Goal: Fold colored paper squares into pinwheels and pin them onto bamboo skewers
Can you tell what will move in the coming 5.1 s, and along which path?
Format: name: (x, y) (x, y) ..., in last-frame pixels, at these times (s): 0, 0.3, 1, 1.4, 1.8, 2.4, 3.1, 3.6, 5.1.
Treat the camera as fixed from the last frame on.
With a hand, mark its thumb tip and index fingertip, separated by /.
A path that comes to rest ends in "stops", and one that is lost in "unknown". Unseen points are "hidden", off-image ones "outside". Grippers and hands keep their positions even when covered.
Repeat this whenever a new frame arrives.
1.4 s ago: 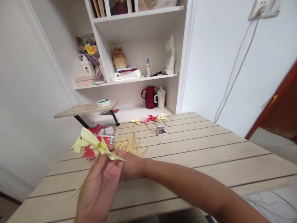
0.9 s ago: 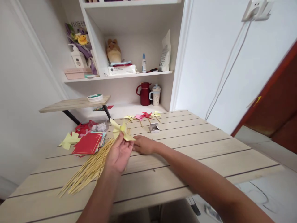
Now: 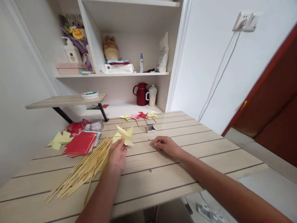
pale yellow paper pinwheel: (124, 136) (131, 138) (139, 139) (142, 140) (144, 137) (142, 139) (134, 138) (138, 139) (140, 138)
left hand: (127, 138)/(125, 137) (133, 138)/(132, 138) (139, 141)/(137, 140) (142, 142)/(140, 142) (144, 141)/(141, 139) (145, 142)/(142, 142) (136, 139)/(134, 140) (139, 141)/(138, 141) (141, 142)/(138, 142)
right hand: (153, 145)/(154, 147) (141, 142)/(140, 135) (144, 140)/(142, 135) (143, 141)/(146, 143) (146, 137)/(148, 140) (144, 139)/(145, 141) (144, 140)/(146, 139) (143, 141)/(144, 143) (143, 143)/(148, 146)

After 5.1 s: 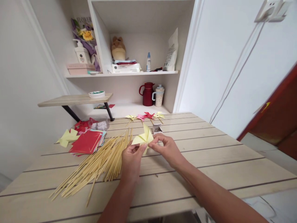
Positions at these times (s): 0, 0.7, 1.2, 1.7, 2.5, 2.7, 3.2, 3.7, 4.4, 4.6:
pale yellow paper pinwheel: (146, 139) (146, 140) (150, 142) (149, 142) (152, 140) (151, 140) (150, 141) (147, 144) (145, 141) (142, 141)
left hand: (147, 143)/(144, 143) (145, 143)/(143, 144) (149, 145)/(148, 146) (147, 145)/(147, 147) (146, 142)/(146, 141) (147, 144)/(144, 140) (144, 147)/(143, 135) (145, 146)/(147, 146) (141, 142)/(142, 143) (141, 142)/(140, 141)
right hand: (150, 144)/(154, 148) (155, 136)/(153, 129) (153, 142)/(153, 140) (151, 145)/(153, 144) (154, 139)/(153, 139) (153, 140)/(153, 140) (154, 140)/(156, 145) (150, 142)/(150, 147) (161, 132)/(161, 122) (165, 133)/(163, 131)

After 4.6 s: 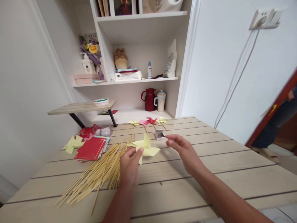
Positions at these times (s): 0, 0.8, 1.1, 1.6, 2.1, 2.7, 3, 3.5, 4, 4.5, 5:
pale yellow paper pinwheel: (146, 147) (147, 148) (145, 146) (154, 135) (148, 136) (153, 140) (153, 140) (152, 141) (151, 140) (154, 141) (152, 142)
left hand: (144, 148)/(144, 147) (145, 149)/(146, 153) (143, 148)/(143, 149) (150, 133)/(148, 131) (150, 137)/(149, 136) (155, 142)/(152, 139) (156, 142)/(154, 141) (154, 142)/(152, 139) (153, 141)/(152, 141) (156, 142)/(153, 141) (152, 141)/(151, 142)
right hand: (168, 139)/(166, 137) (153, 140)/(150, 129) (142, 142)/(148, 145) (157, 128)/(156, 134) (154, 136)/(154, 123) (154, 135)/(152, 139) (153, 135)/(154, 138) (154, 134)/(155, 141) (153, 134)/(152, 141) (154, 135)/(154, 138) (153, 135)/(154, 141)

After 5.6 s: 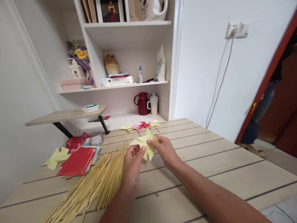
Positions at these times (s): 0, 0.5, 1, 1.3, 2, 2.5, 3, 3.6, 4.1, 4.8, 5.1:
pale yellow paper pinwheel: (147, 144) (143, 147) (133, 144) (137, 144) (138, 145) (138, 144) (142, 146) (144, 149) stops
left hand: (146, 146)/(143, 143) (143, 146)/(140, 147) (132, 142)/(131, 144) (136, 143)/(136, 145) (138, 145)/(137, 146) (136, 143)/(136, 145) (142, 145)/(141, 146) (144, 147)/(143, 151) stops
right hand: (146, 141)/(148, 144) (145, 143)/(144, 143) (139, 153)/(140, 150) (141, 148)/(144, 151) (143, 148)/(148, 151) (154, 132)/(152, 134) (150, 146)/(149, 139) (147, 149)/(145, 129) (147, 147)/(149, 149) stops

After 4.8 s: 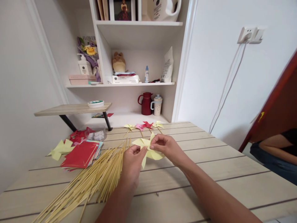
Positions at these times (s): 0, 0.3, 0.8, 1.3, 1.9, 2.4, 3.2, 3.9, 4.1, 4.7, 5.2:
pale yellow paper pinwheel: (148, 149) (148, 148) (147, 147) (147, 147) (147, 146) (147, 146) (140, 144) (142, 145) (142, 145) (143, 144) (146, 145)
left hand: (149, 146)/(146, 150) (149, 145)/(147, 149) (148, 145)/(145, 148) (147, 144)/(145, 148) (147, 146)/(145, 146) (147, 146)/(146, 146) (141, 142)/(139, 142) (144, 143)/(143, 142) (144, 143)/(143, 143) (143, 144)/(142, 143) (146, 145)/(144, 144)
right hand: (149, 147)/(153, 147) (149, 147)/(153, 146) (149, 146)/(152, 127) (148, 146)/(153, 149) (149, 144)/(152, 150) (150, 145)/(155, 150) (146, 150)/(152, 144) (147, 148)/(151, 151) (147, 148)/(152, 150) (148, 144)/(147, 138) (148, 146)/(151, 149)

